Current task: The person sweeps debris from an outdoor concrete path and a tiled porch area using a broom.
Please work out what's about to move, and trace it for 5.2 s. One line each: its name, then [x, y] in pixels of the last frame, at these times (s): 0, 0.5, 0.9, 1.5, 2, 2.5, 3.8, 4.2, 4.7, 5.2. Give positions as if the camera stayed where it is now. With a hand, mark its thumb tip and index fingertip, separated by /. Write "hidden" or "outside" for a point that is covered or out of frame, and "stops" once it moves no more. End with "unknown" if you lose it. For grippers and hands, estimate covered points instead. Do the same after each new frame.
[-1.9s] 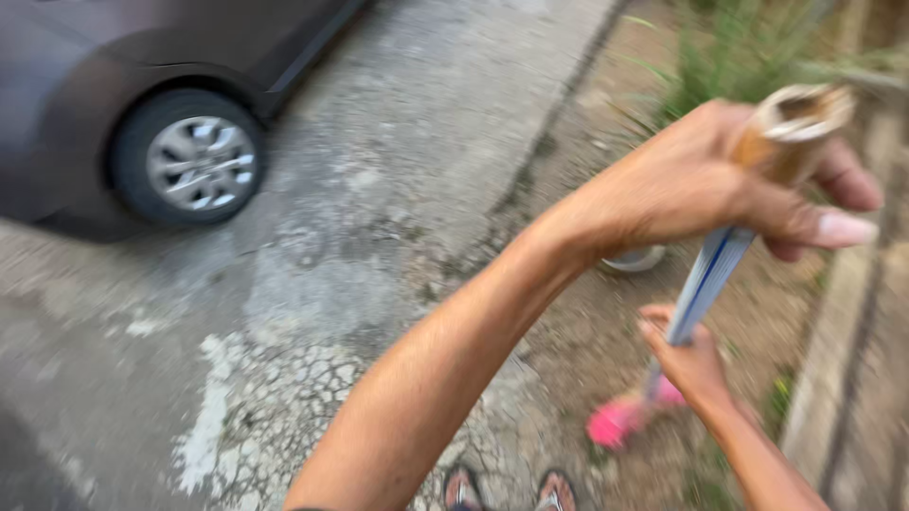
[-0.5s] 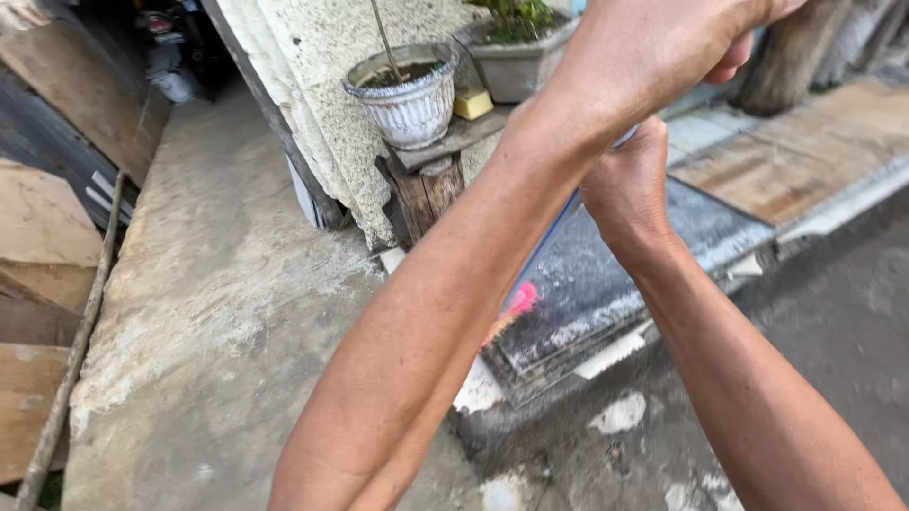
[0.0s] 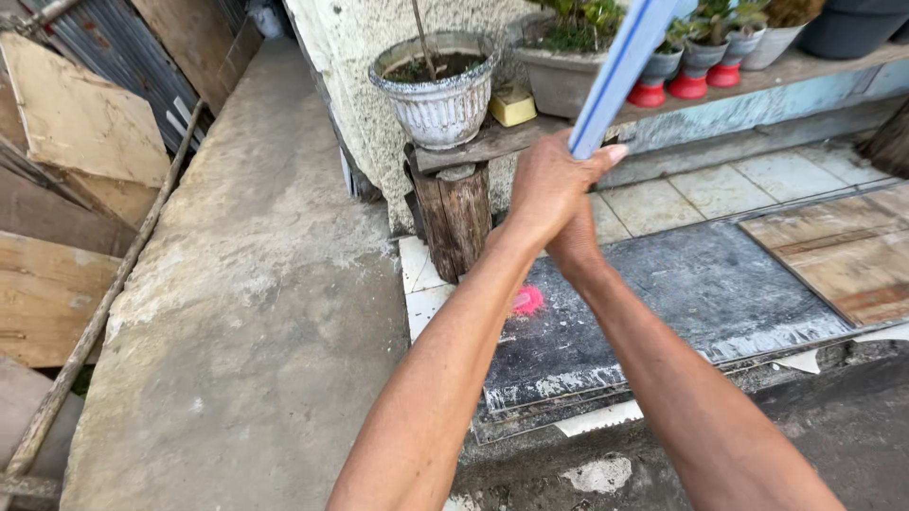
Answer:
blue-handled broom with pink bristles: [584, 148] [563, 186] [658, 122] [743, 148] [829, 86] outside outside outside outside outside
left hand: [626, 160]/[599, 156] [627, 104]/[597, 120] outside/[674, 9] [803, 28]/[767, 57] outside outside outside outside outside outside
right hand: [551, 178]/[538, 167] [535, 221]/[536, 219] [638, 161]/[634, 148] [712, 190]/[709, 182] [778, 105]/[778, 96] outside/[908, 192] outside outside outside outside

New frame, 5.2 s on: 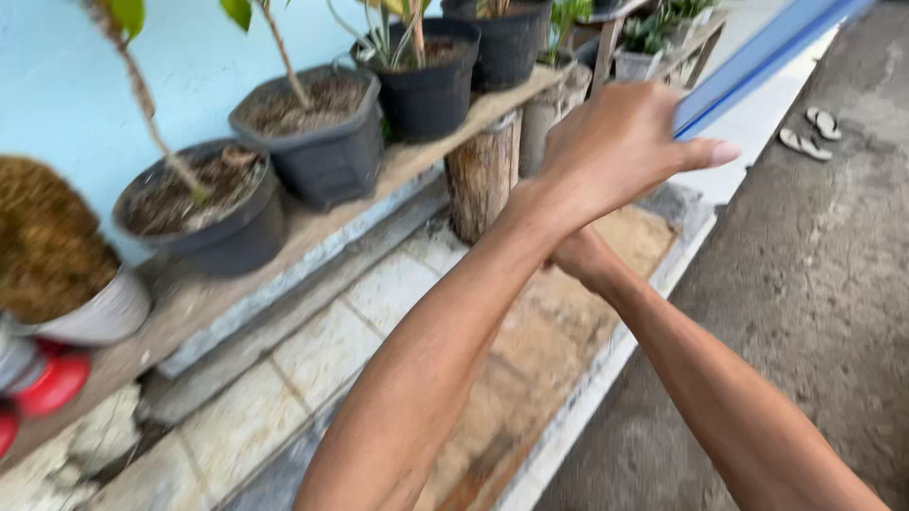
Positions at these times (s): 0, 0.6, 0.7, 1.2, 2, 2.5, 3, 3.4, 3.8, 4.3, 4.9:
blue-handled broom with pink bristles: [693, 116] [654, 75] [646, 84] [747, 26] outside outside outside outside outside outside outside
left hand: [728, 158]/[663, 159] outside outside outside outside outside outside outside outside outside outside
right hand: [520, 241]/[523, 220] [612, 126]/[603, 110] [588, 130]/[587, 123] [703, 81]/[697, 75] [739, 28]/[737, 25] [749, 42]/[745, 40] [784, 11]/[783, 9] [907, 21]/[908, 21] outside outside [889, 333]/[891, 330]

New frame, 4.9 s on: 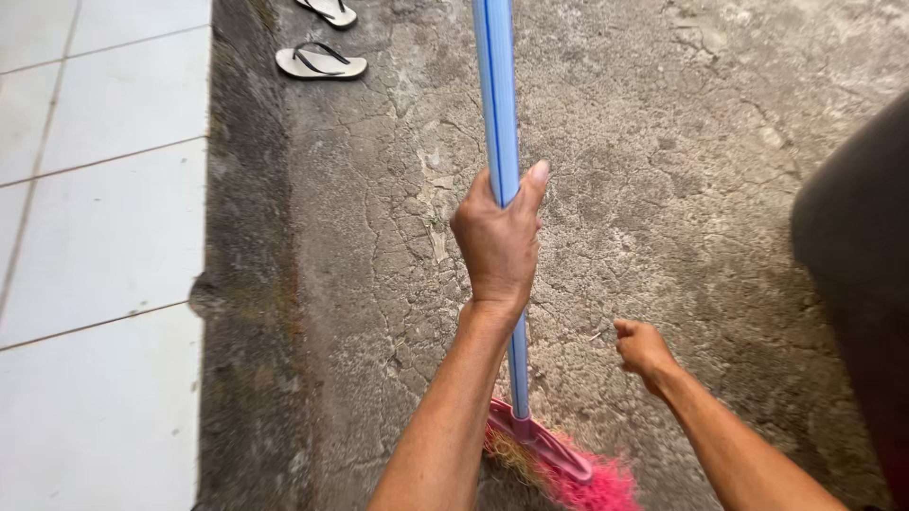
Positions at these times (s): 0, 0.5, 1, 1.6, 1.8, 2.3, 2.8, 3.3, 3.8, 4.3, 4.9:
blue-handled broom with pink bristles: [504, 177] [535, 195] [381, 185] hidden hidden hidden hidden hidden hidden hidden hidden
small metal nail: hidden hidden [606, 301] outside hidden hidden hidden hidden hidden hidden hidden
left hand: [541, 172]/[536, 190] [578, 186]/[568, 183] [424, 154]/[427, 167] unknown
right hand: [620, 350]/[612, 328] [589, 350]/[601, 329] [581, 332]/[593, 311] outside unknown

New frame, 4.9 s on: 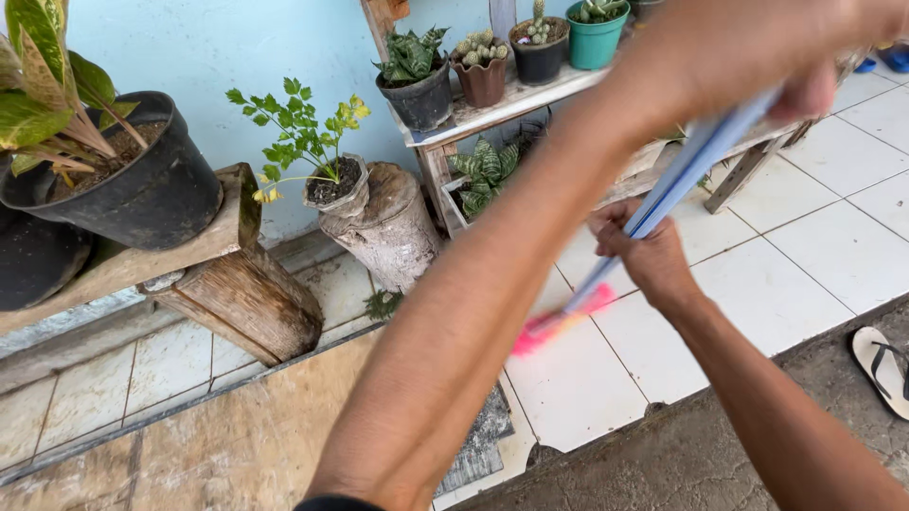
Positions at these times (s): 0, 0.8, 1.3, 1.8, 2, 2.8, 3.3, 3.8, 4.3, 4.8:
blue-handled broom with pink bristles: [648, 216] [849, 174] [904, 140] [904, 79] outside outside outside outside outside outside
left hand: [905, 30]/[829, 75] outside outside outside outside outside outside outside outside outside
right hand: [595, 230]/[595, 225] [747, 191]/[750, 170] [826, 182]/[819, 165] [814, 93]/[819, 77] [830, 145]/[827, 130] [882, 142]/[872, 132] outside outside outside outside

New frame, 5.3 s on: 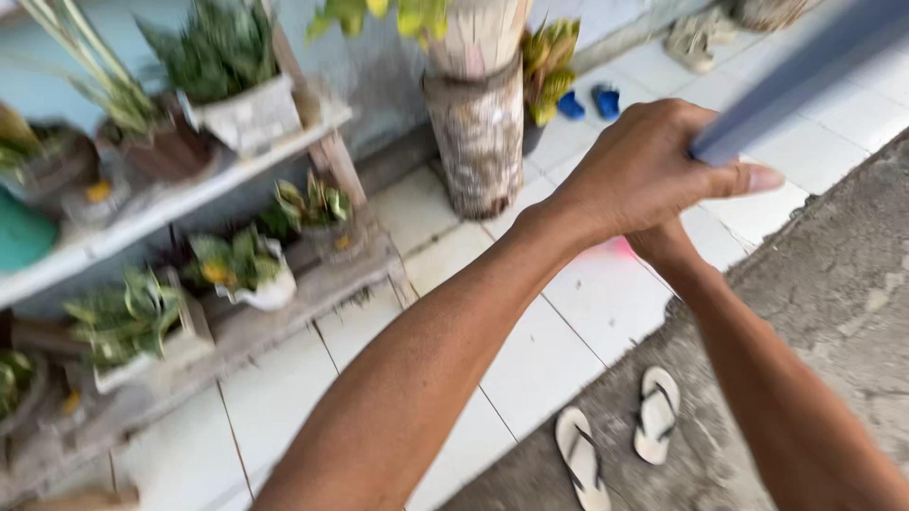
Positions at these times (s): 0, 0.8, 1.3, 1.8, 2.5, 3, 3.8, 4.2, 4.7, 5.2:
blue-handled broom with pink bristles: [713, 145] outside outside outside outside outside outside outside hidden hidden
left hand: [772, 165]/[702, 170] outside unknown
right hand: [607, 200]/[615, 162] [882, 510]/outside outside outside outside outside outside outside outside outside

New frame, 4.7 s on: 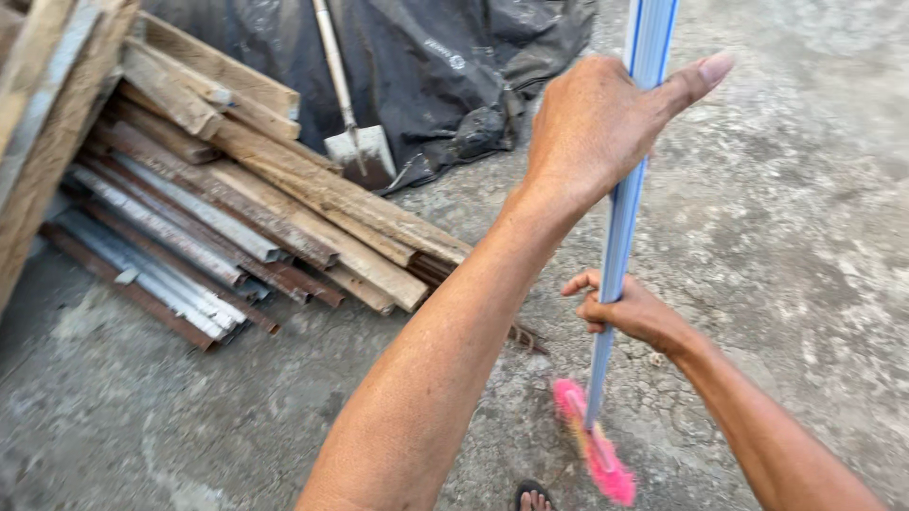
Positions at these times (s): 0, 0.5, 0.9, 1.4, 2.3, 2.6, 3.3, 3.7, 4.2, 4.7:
blue-handled broom with pink bristles: [612, 277] [778, 271] [858, 113] [541, 177] outside outside outside outside outside outside
left hand: [719, 82]/[643, 150] [887, 178]/[865, 193] outside outside unknown
right hand: [579, 312]/[567, 296] [732, 310]/[716, 292] [793, 154]/[793, 140] [526, 234]/[510, 223] outside outside outside outside outside outside

